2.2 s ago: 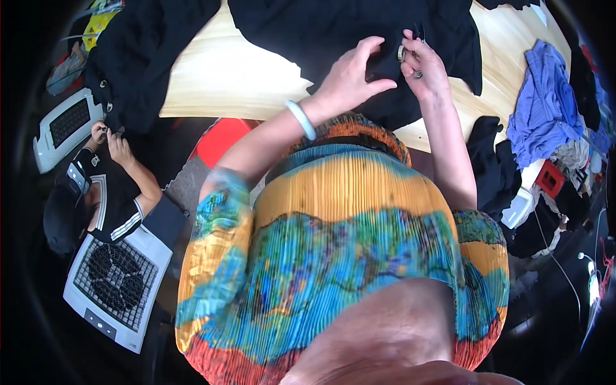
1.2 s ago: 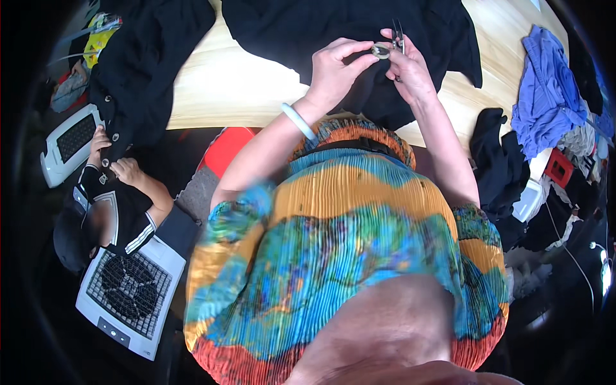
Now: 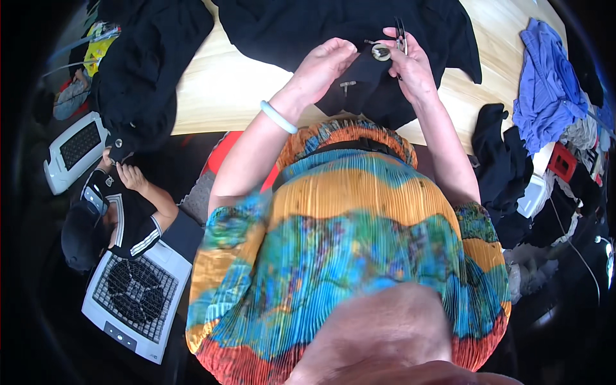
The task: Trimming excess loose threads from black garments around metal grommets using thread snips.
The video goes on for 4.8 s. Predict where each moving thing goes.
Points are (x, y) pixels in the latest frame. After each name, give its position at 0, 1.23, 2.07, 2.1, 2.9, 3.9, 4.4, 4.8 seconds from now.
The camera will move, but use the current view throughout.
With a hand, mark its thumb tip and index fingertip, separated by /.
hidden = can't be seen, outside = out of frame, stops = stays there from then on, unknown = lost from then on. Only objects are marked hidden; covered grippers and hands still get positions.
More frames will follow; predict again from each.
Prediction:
black buttoned garment: (356, 38) (376, 43) (367, 39) (369, 34) (392, 121) (389, 103) (396, 110) (400, 118)
metal thread snips: (401, 41) (421, 36) hidden hidden (425, 137) (424, 120) (433, 133) (413, 144)
left hand: (355, 49)/(359, 51) (385, 47)/(388, 38) (390, 60)/(395, 48) (389, 60)/(395, 47) (395, 139)/(393, 130) (398, 123)/(398, 119) (404, 130)/(404, 130) (405, 138)/(405, 136)
right hand: (389, 47)/(385, 31) (405, 47)/(408, 25) (446, 55)/(445, 51) (444, 55)/(444, 51) (403, 144)/(417, 121) (404, 128)/(415, 109) (429, 142)/(429, 129) (417, 148)/(406, 147)

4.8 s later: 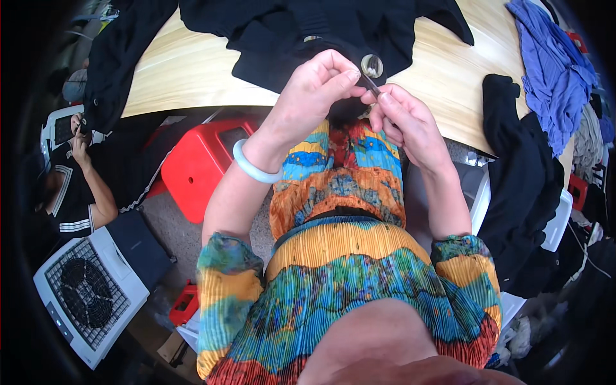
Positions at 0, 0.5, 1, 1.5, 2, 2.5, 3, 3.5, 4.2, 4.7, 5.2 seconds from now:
black buttoned garment: (337, 34) (333, 38) (396, 2) (389, 4) (339, 65) (357, 36) (357, 37) (360, 43) stops
metal thread snips: (375, 89) (384, 77) (416, 21) (454, 28) (433, 46) (440, 35) (427, 36) (428, 37) (378, 59) (405, 47) (392, 40)
left hand: (354, 72)/(357, 75) (344, 68)/(348, 73) outside (382, 60)/(387, 44) (311, 69)/(323, 52) (345, 51)/(355, 36) (362, 55)/(352, 46) (343, 40)/(344, 44) (341, 32)/(347, 35) (325, 26)/(331, 33) (329, 40)/(335, 30)
right hand: (383, 95)/(365, 99) (394, 88)/(378, 87) (386, 28)/(397, 11) (426, 24)/(425, 11) (396, 51)/(401, 32) (413, 34)/(419, 23) (399, 40)/(404, 28) (404, 36)/(408, 29) (378, 72)/(390, 57) (396, 54)/(407, 46) (374, 47)/(379, 31)

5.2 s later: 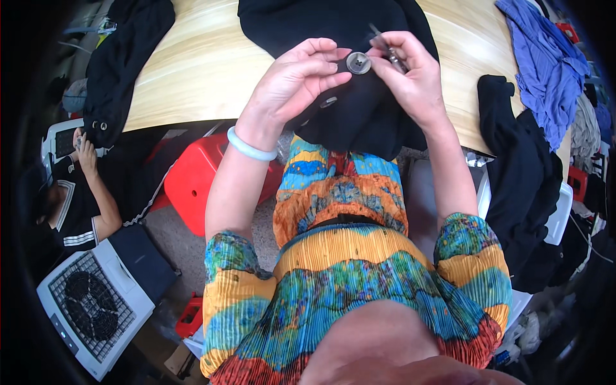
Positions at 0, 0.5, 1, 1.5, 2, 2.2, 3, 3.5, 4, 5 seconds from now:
black buttoned garment: (361, 53) (355, 58) (356, 60) (359, 60) (359, 59) (358, 60) (360, 64) (364, 63) (363, 66) (353, 76)
metal thread snips: (389, 51) (386, 62) (385, 60) (399, 60) (361, 72) (360, 72) (426, 43) (441, 53) (384, 74) (396, 77)
left hand: (329, 54)/(334, 44) (334, 56)/(335, 45) (348, 74)/(344, 54) (342, 62)/(343, 61) (341, 61)/(346, 63) (346, 69)/(351, 70) (349, 96)/(347, 72) (353, 86)/(359, 58) (347, 85)/(348, 66) (329, 91)/(327, 83)
right hand: (372, 59)/(376, 43) (367, 72)/(371, 39) (365, 75)/(372, 45) (385, 62)/(399, 46) (371, 77)/(363, 91) (371, 76)/(363, 91) (406, 52)/(413, 33) (417, 63)/(429, 26) (375, 88)/(371, 45) (373, 84)/(384, 52)

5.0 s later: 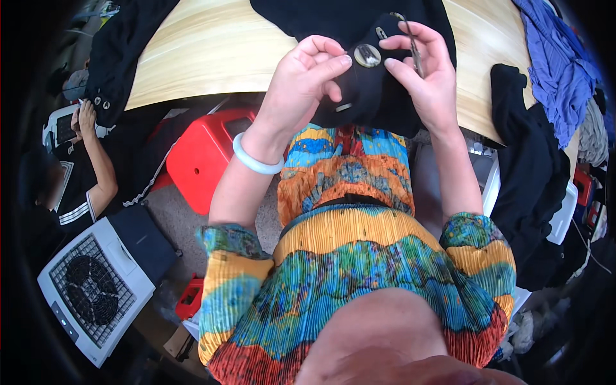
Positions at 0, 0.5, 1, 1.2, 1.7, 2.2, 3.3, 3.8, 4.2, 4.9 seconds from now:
black buttoned garment: (371, 48) (373, 39) (375, 38) (374, 38) (378, 36) (379, 36) (372, 39) (373, 40) (377, 40) (375, 29)
metal thread snips: (415, 52) (392, 55) (398, 58) (398, 60) (378, 69) (385, 60) (399, 59) (386, 71) (439, 26) (415, 48)
left hand: (345, 60)/(343, 53) (353, 51)/(354, 44) (363, 64)/(360, 51) (364, 60)/(363, 56) (363, 45)/(365, 48) (365, 52)/(370, 54) (345, 73)/(352, 45) (322, 42)/(327, 40) (359, 82)/(359, 55) (360, 59)/(368, 44)
right hand: (391, 58)/(402, 27) (381, 67)/(391, 30) (375, 62)/(385, 31) (378, 67)/(385, 40) (390, 80)/(382, 75) (397, 66)/(384, 66) (384, 65)/(389, 42) (364, 76)/(378, 45) (418, 36)/(428, 14) (396, 62)/(407, 20)

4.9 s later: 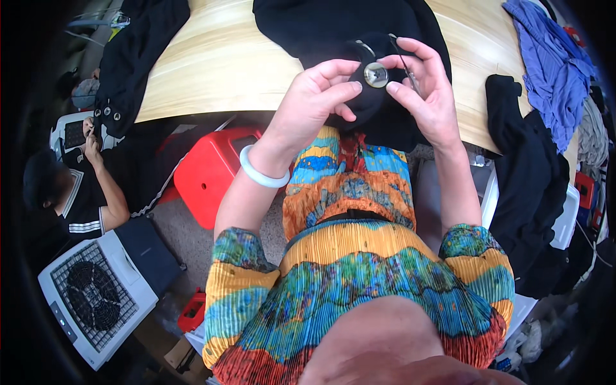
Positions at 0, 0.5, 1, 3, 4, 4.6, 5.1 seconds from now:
black buttoned garment: (371, 53) (369, 54) (369, 54) (373, 60) (373, 57) (379, 64) (377, 68)
metal thread snips: (408, 69) (399, 76) (399, 78) (395, 70) (446, 60) (408, 89) (388, 88)
left hand: (358, 83)/(365, 68) (351, 83)/(355, 63) (349, 73)/(357, 67) (337, 46)/(348, 49) (337, 62)/(354, 63) (350, 72)/(361, 76) (343, 80)/(354, 76)
right hand: (391, 84)/(401, 43) (380, 91)/(387, 52) (381, 92)/(386, 55) (374, 82)/(383, 59) (418, 66)/(430, 37) (380, 101)/(398, 58) (374, 100)/(374, 59)

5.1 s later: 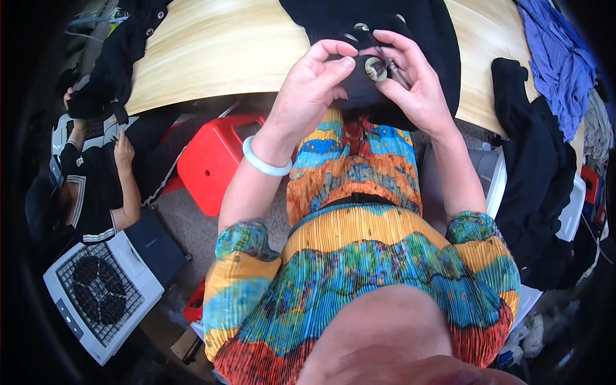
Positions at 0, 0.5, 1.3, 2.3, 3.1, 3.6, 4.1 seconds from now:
metal thread snips: (392, 66) (399, 65) (392, 71) (378, 70) (387, 58) (375, 56) (402, 56)
left hand: (346, 58)/(357, 54) (349, 90)/(345, 65) (343, 84)/(348, 81) (361, 63)/(362, 64) (311, 65)/(312, 56) (330, 67)/(339, 56) (333, 66)/(339, 65)
right hand: (378, 79)/(377, 38) (378, 80)/(382, 43) (375, 82)/(376, 49) (392, 77)/(378, 78) (365, 68)/(370, 41) (369, 73)/(362, 47) (404, 64)/(380, 48)

